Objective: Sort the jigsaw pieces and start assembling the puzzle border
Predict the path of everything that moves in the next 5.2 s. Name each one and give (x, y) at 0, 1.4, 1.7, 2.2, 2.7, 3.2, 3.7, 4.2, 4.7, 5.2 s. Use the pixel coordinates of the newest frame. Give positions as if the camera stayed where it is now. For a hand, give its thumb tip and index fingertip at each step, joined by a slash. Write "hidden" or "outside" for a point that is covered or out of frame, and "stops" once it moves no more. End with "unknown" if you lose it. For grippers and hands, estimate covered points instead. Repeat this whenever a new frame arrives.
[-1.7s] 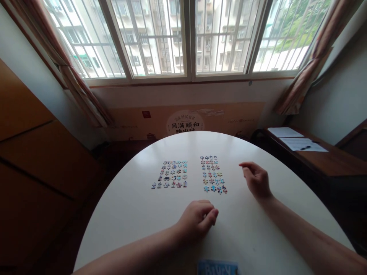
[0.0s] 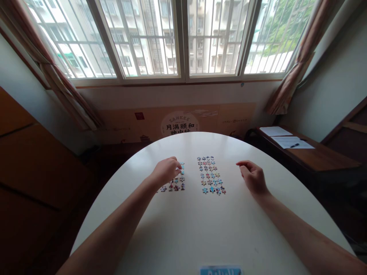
light blue jigsaw piece: (182, 173) (182, 173) (182, 173) (181, 171) (193, 165) (208, 203) (206, 203) (205, 204) (206, 204) (208, 201)
left hand: (180, 171)/(181, 172) (179, 174)/(181, 173) (180, 173)/(181, 172) (180, 172)/(180, 173) (190, 166)/(190, 167) (204, 202)/(204, 203) (200, 211)/(207, 208) (198, 204)/(201, 202) (200, 210)/(204, 212) (202, 211)/(206, 208)
right hand: (240, 167)/(237, 166) (238, 167)/(234, 166) (238, 167)/(233, 166) (237, 167)/(234, 166) (241, 165)/(237, 163) (239, 168)/(235, 167) (237, 178)/(231, 178) (225, 210)/(216, 212) (218, 212)/(208, 208) (219, 211)/(211, 210)

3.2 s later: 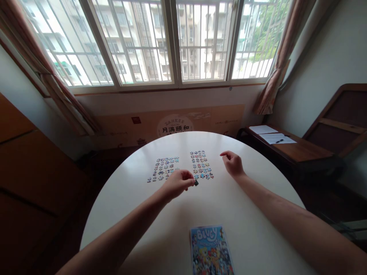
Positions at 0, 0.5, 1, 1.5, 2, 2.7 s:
left hand: (193, 183)/(193, 184) (191, 192)/(197, 190) (190, 187)/(192, 186) (191, 191)/(195, 193) (193, 192)/(197, 191) (194, 197)/(197, 193)
right hand: (224, 157)/(220, 157) (221, 164)/(216, 165) (211, 189)/(204, 192) (206, 192)/(198, 190) (206, 191)/(200, 191) (206, 190)/(201, 192)

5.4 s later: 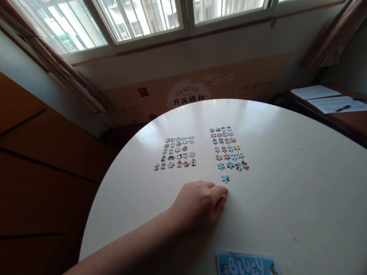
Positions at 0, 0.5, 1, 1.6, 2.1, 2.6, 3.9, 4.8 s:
left hand: (222, 200)/(225, 199) (221, 200)/(224, 200) (219, 197)/(219, 203) (218, 197)/(221, 199) (216, 195)/(216, 198) (215, 196)/(212, 201) (216, 201)/(215, 204) (216, 201)/(214, 206)

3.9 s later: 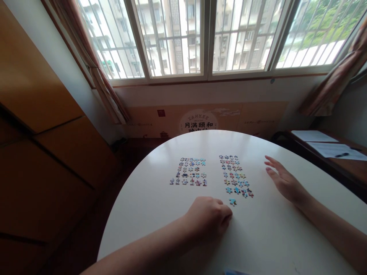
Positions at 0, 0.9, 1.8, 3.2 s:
right hand: (267, 168)/(265, 157) (264, 169)/(262, 159) (263, 170)/(260, 160) (263, 171)/(258, 162)

